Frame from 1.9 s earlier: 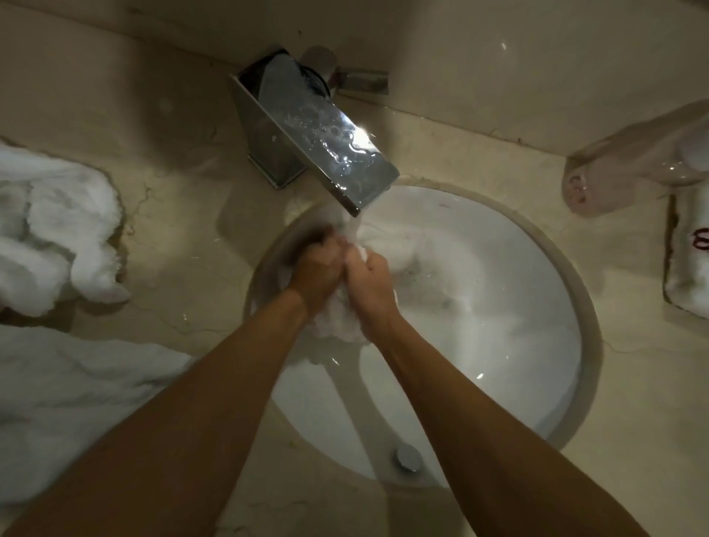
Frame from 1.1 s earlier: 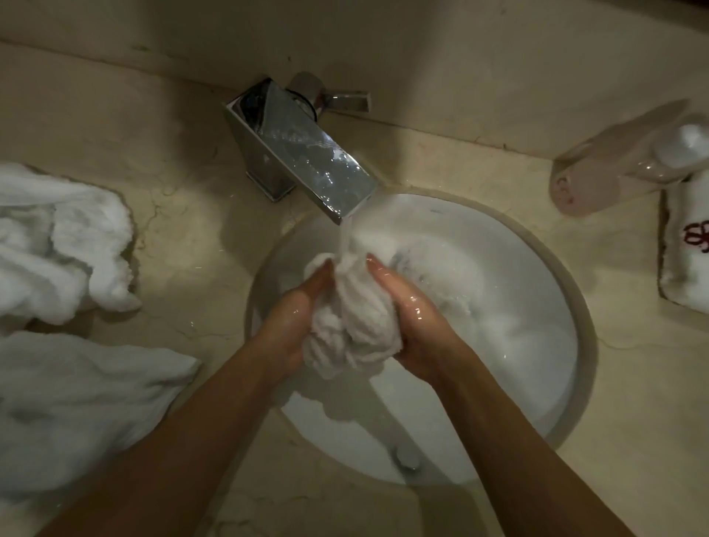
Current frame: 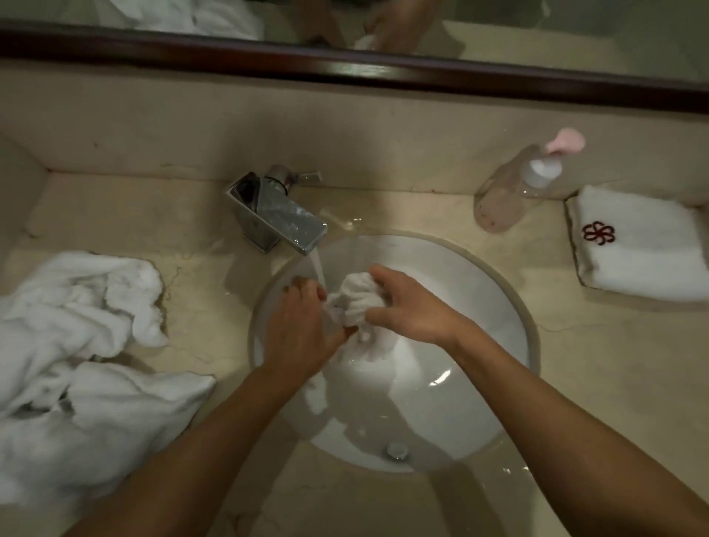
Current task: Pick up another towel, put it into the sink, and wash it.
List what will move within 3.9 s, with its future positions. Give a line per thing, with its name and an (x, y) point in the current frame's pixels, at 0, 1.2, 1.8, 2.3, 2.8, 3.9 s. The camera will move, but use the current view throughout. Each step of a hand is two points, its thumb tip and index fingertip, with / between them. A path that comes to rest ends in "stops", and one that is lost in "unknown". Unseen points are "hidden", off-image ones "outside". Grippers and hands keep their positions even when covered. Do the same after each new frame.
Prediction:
wet white towel with dark embroidery: (361, 310) (342, 344) (340, 347) (340, 332) (340, 339) (330, 340)
left hand: (353, 323)/(322, 298) (322, 292)/(338, 299) (327, 289)/(339, 295) (317, 299)/(339, 299) (326, 281)/(337, 295) (314, 276)/(322, 281)
right hand: (362, 314)/(368, 300) (338, 269)/(327, 289) (336, 278)/(327, 291) (350, 288)/(338, 300) (333, 263)/(326, 269) (318, 259)/(317, 270)

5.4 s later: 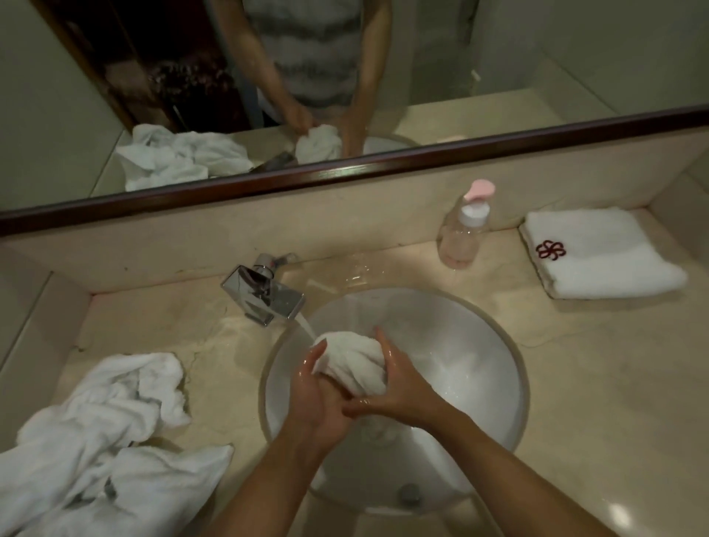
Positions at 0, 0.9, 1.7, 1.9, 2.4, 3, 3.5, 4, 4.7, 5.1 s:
wet white towel with dark embroidery: (354, 365) (364, 352) (361, 314) (359, 315) (343, 335) (355, 380) (370, 368) (355, 385) (365, 384) (364, 394)
left hand: (334, 343)/(371, 350) (365, 370)/(331, 300) (346, 295)/(344, 295) (348, 290)/(345, 285) (324, 302)/(343, 301) (348, 429)/(311, 358) (365, 354)/(376, 352) (351, 351)/(365, 354) (340, 362)/(364, 370) (343, 347)/(374, 350)
right hand: (338, 412)/(366, 331) (344, 334)/(336, 315) (343, 354)/(350, 309) (342, 360)/(352, 328) (315, 381)/(339, 341) (359, 389)/(348, 375) (369, 317)/(357, 328) (380, 367)/(358, 381) (342, 408)/(341, 403) unknown

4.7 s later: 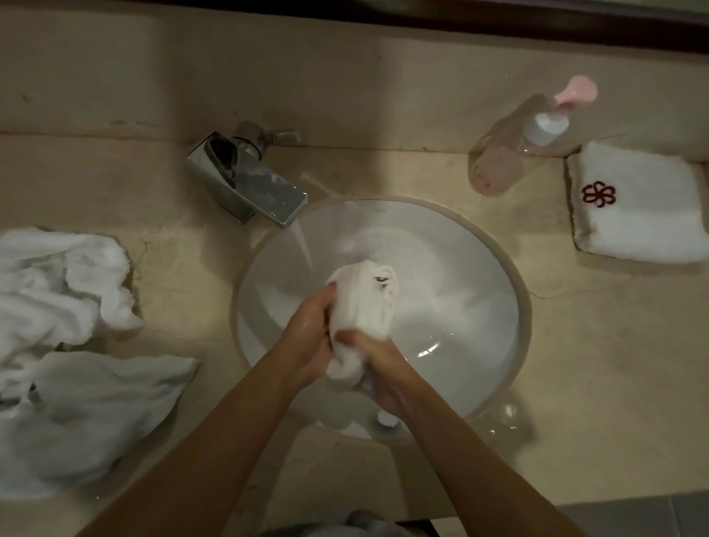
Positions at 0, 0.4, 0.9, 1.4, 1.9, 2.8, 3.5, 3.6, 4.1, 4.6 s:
wet white towel with dark embroidery: (361, 312) (356, 321) (361, 305) (358, 319) (355, 323) (360, 302) (314, 286) (322, 282) (296, 267) (324, 265)
left hand: (336, 285)/(360, 296) (338, 265)/(375, 275) (370, 266)/(366, 265) (334, 276)/(343, 263) (366, 269)/(366, 279) (367, 252)/(349, 264) (284, 273)/(302, 283) (304, 278)/(293, 281) (274, 252)/(286, 260) (298, 226)/(311, 235)

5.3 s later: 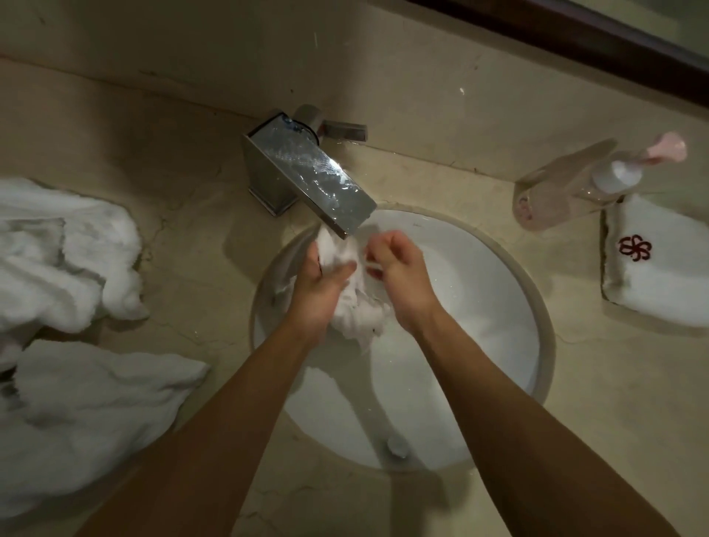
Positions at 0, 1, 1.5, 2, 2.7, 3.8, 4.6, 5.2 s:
wet white towel with dark embroidery: (352, 293) (349, 291) (337, 281) (352, 318) (344, 318) (355, 321) (353, 309) (347, 330)
left hand: (355, 262)/(339, 245) (356, 287)/(340, 272) (332, 287)/(350, 278) (349, 260)/(346, 262) (322, 302)/(341, 309) (351, 287)/(318, 246) (310, 244)/(320, 261) (323, 248)/(338, 270)
right hand: (369, 243)/(365, 251) (365, 252)/(344, 272) (342, 293)/(365, 262) (397, 352)/(402, 353) (335, 272)/(325, 273) (313, 260)/(316, 272) (389, 267)/(372, 273) (350, 239)/(331, 256)

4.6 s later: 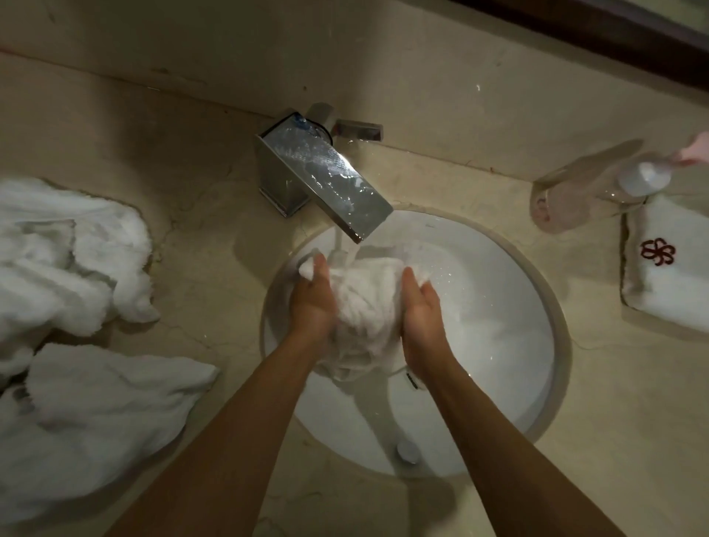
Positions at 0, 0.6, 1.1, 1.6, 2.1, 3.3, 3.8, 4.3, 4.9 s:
wet white towel with dark embroidery: (363, 312) (357, 333) (356, 311) (335, 296) (344, 317) (351, 325) (337, 330) (356, 312) (353, 303)
left hand: (320, 246)/(330, 262) (334, 250)/(348, 271) (314, 268)/(352, 275) (330, 302)/(339, 301) (350, 275)/(347, 283) (349, 279)/(370, 289) (341, 246)/(349, 267) (371, 264)/(363, 262) (374, 297)/(361, 298)
right hand: (402, 270)/(383, 276) (361, 241)/(342, 257) (382, 275)/(359, 290) (334, 266)/(343, 252) (358, 262)/(328, 284) (376, 288)/(353, 295) (346, 259)/(329, 271) (372, 282)/(356, 282) (374, 266)/(357, 265)

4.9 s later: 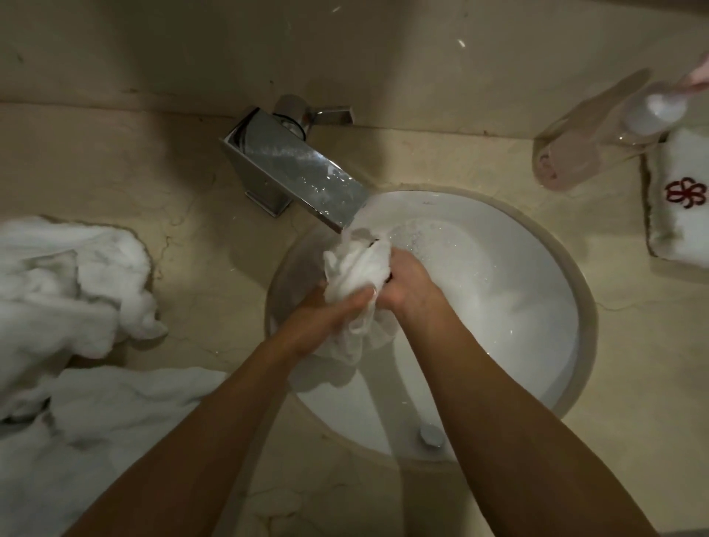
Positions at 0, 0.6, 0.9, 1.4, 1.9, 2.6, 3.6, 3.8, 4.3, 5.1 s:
wet white towel with dark embroidery: (357, 293) (374, 324) (397, 342) (435, 351) (469, 362) (521, 300) (425, 264) (382, 289) (347, 295) (344, 284)
left hand: (374, 285)/(363, 287) (340, 290)/(365, 301) (370, 313)/(342, 284) (434, 329)/(405, 277) (474, 374)/(520, 246) (520, 311)/(498, 217) (398, 246)/(408, 224) (365, 266)/(380, 267) (346, 250)/(338, 236) (348, 237)/(319, 203)
right hand: (374, 253)/(358, 254) (351, 390)/(377, 306) (397, 346)/(398, 315) (405, 385)/(397, 343) (451, 363)/(428, 322) (609, 279)/(563, 212) (436, 274)/(423, 233) (384, 289)/(374, 263) (331, 242)/(333, 239) (322, 244)/(323, 218)

